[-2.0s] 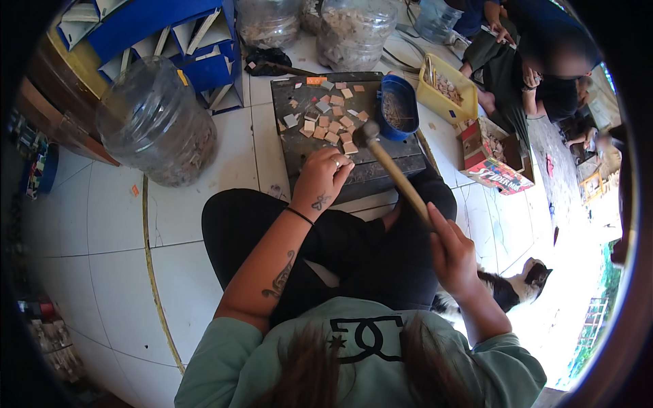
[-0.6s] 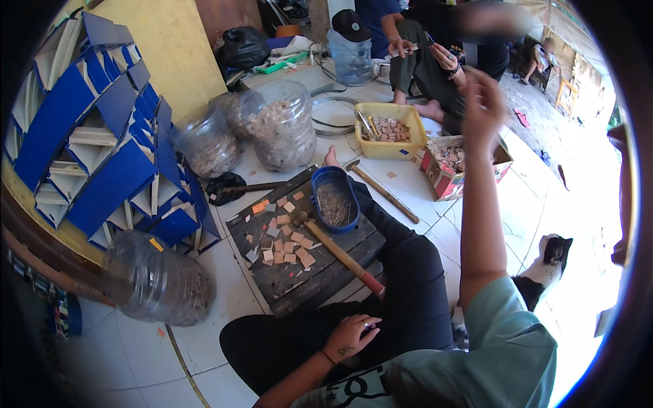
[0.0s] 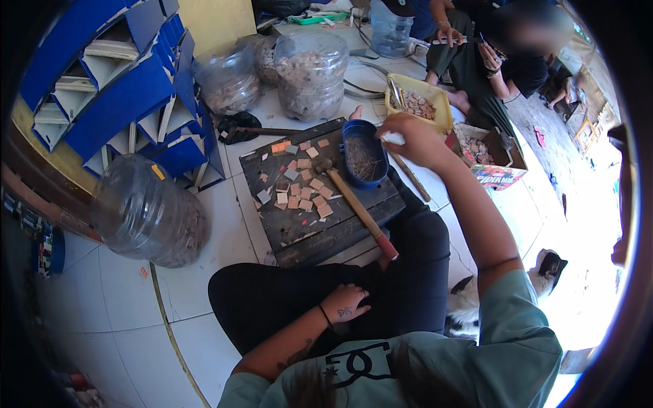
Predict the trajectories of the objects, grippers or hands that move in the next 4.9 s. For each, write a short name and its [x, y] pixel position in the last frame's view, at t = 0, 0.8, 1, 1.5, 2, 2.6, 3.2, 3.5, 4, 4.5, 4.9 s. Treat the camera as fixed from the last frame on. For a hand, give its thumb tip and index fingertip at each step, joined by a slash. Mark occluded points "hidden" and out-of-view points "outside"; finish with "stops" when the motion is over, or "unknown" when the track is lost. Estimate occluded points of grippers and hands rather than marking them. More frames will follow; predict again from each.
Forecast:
wooden-handled hammer with red grip: [355, 205] [355, 205] [355, 205] [355, 205] [355, 205] [355, 205] [378, 229] [376, 248] [374, 250] [375, 250] [389, 243]
small tan square chip: hidden hidden [305, 207] [328, 235] [330, 234] stops
small metal nail: hidden [382, 177] [368, 189] [337, 223] [330, 231] [333, 227] hidden hidden hidden hidden hidden
left hand: [368, 308]/[365, 297] [331, 230]/[332, 226] [308, 207]/[301, 202] [330, 239]/[326, 235] [330, 240]/[324, 236] [332, 231]/[326, 231] [331, 229]/[324, 235] stops
right hand: [386, 147]/[380, 135] [379, 168]/[375, 166] [369, 180]/[366, 174] [341, 222]/[341, 216] [336, 232]/[337, 225] [342, 227]/[343, 213] [402, 259]/[390, 232] [414, 281]/[402, 251] [408, 282]/[397, 253] [410, 279]/[399, 249] [411, 277]/[402, 248]

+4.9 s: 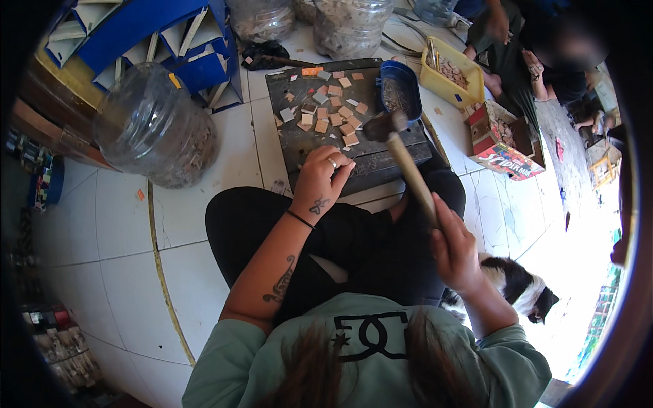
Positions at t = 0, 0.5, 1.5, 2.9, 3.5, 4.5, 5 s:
wooden-handled hammer with red grip: [417, 184] [411, 174] [390, 141] stops
small tan square chip: hidden hidden [350, 140] [350, 143] [351, 145] [350, 164] [351, 163]
small metal nail: hidden hidden hidden hidden [387, 118] [354, 159] [352, 158]
left hand: [352, 164]/[345, 168] [350, 164]/[345, 167] [360, 187]/[359, 164] [351, 152]/[345, 137] [351, 154]/[350, 142] [349, 172]/[346, 165] [350, 169]/[348, 164]
right hand: [431, 228]/[430, 192] [426, 220]/[425, 182] [480, 70]/[475, 69] [402, 98]/[395, 92] [392, 110]/[393, 107] [361, 160]/[364, 154] [358, 160]/[359, 154]

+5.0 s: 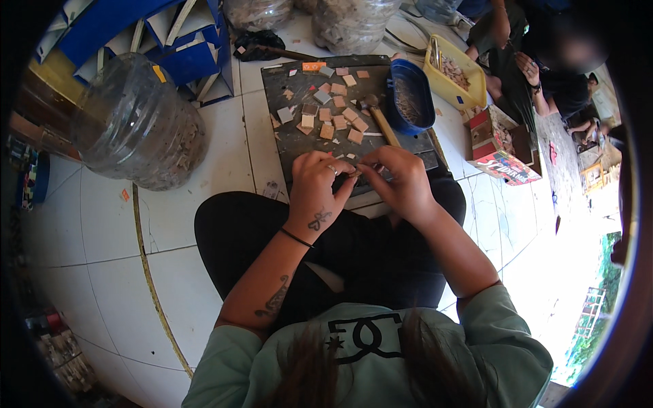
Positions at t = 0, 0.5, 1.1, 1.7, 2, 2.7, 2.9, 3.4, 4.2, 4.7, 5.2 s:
wooden-handled hammer with red grip: [394, 142] [395, 148] [415, 188] [418, 195] [414, 198] [409, 201] [415, 198] [395, 151] stops
left hand: [353, 177]/[351, 172] [356, 168]/[352, 169] [357, 166]/[350, 169] [356, 167]/[352, 171] [356, 168]/[353, 170] [355, 169]/[351, 173] [355, 169]/[351, 173] [354, 169]/[349, 171] [354, 159]/[352, 146] [351, 141]/[338, 130] [356, 145]/[350, 140]
right hand: [364, 169]/[365, 162] [399, 183]/[405, 157] [435, 234]/[439, 196] [443, 244]/[445, 209] [443, 248]/[442, 214] [437, 248]/[435, 212] [441, 246]/[443, 211] [410, 195]/[411, 154] [484, 83]/[477, 83] [426, 112]/[423, 103] [403, 108]/[405, 101]

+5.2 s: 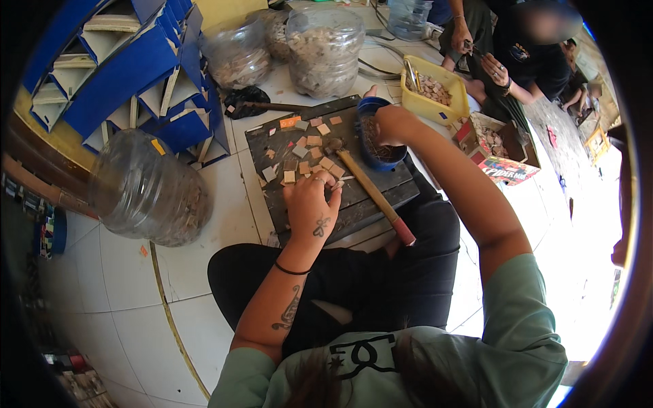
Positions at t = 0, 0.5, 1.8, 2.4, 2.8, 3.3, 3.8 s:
small tan square chip: [338, 185] [331, 200] [329, 193] [333, 199] stops
small metal nail: hidden [358, 171] [328, 187] hidden hidden hidden hidden
left hand: [338, 188]/[332, 185] [329, 203]/[326, 200] [329, 193]/[325, 193] [331, 191]/[329, 192] stops
right hand: [380, 142]/[382, 134] [361, 167]/[355, 157] [332, 189]/[334, 183] [401, 212]/[396, 187] [419, 231]/[408, 195] [418, 237]/[404, 200] [422, 236]/[405, 200]

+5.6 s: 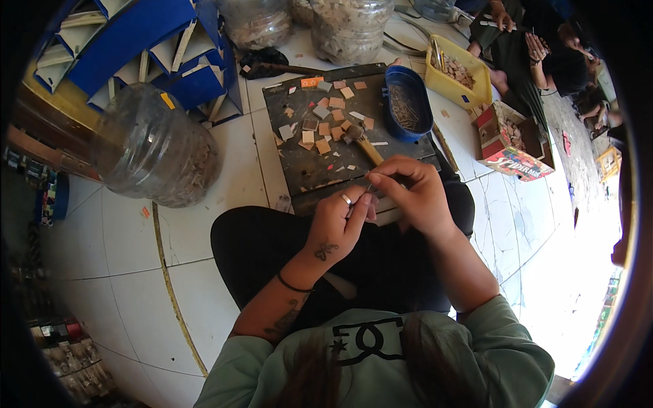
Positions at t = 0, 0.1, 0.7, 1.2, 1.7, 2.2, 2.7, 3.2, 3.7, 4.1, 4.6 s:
wooden-handled hammer with red grip: [379, 160] [379, 160] [379, 160] [379, 160] [379, 160] [379, 160] [379, 160] [379, 160] [379, 160] [393, 171] [414, 179]
small metal nail: [368, 188] [371, 186] [362, 146] [354, 149] [347, 151] [352, 149] [348, 155] [348, 156] [347, 157] hidden hidden
left hand: [368, 197]/[373, 202] [367, 193]/[369, 197] [361, 172]/[363, 162] [343, 168]/[340, 161] [346, 168]/[341, 161] [347, 170]/[342, 163] [347, 170]/[342, 162] [347, 170]/[342, 162] [348, 165]/[342, 159] stops
right hand: [373, 177]/[370, 178] [377, 179]/[374, 179] [368, 152]/[369, 151] [338, 159]/[338, 153] [351, 152]/[349, 145] [359, 150]/[356, 142] [355, 155]/[351, 147] [354, 157]/[349, 151] [350, 159]/[346, 152] [408, 197]/[406, 165] [432, 218]/[431, 182]

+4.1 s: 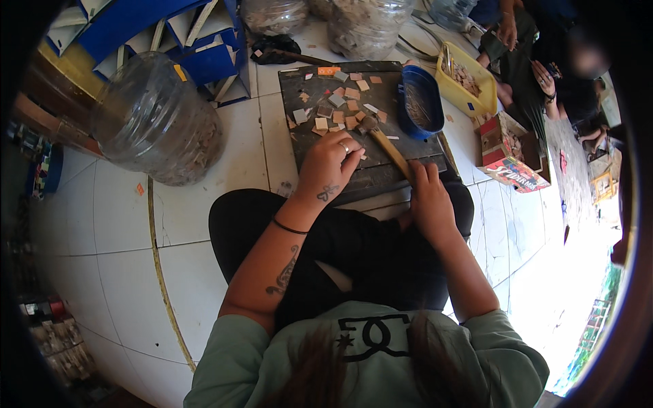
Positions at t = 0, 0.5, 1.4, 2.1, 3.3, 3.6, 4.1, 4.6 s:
wooden-handled hammer with red grip: [402, 165] [427, 170] [407, 179] [420, 174] [407, 192] [415, 195] [428, 177] [416, 167]
right hand: [412, 194]/[414, 161] [439, 213]/[442, 177] [424, 216]/[426, 178] [428, 212]/[436, 175] [424, 228]/[424, 198] [431, 229]/[429, 199] [438, 212]/[438, 183] [431, 214]/[432, 176]

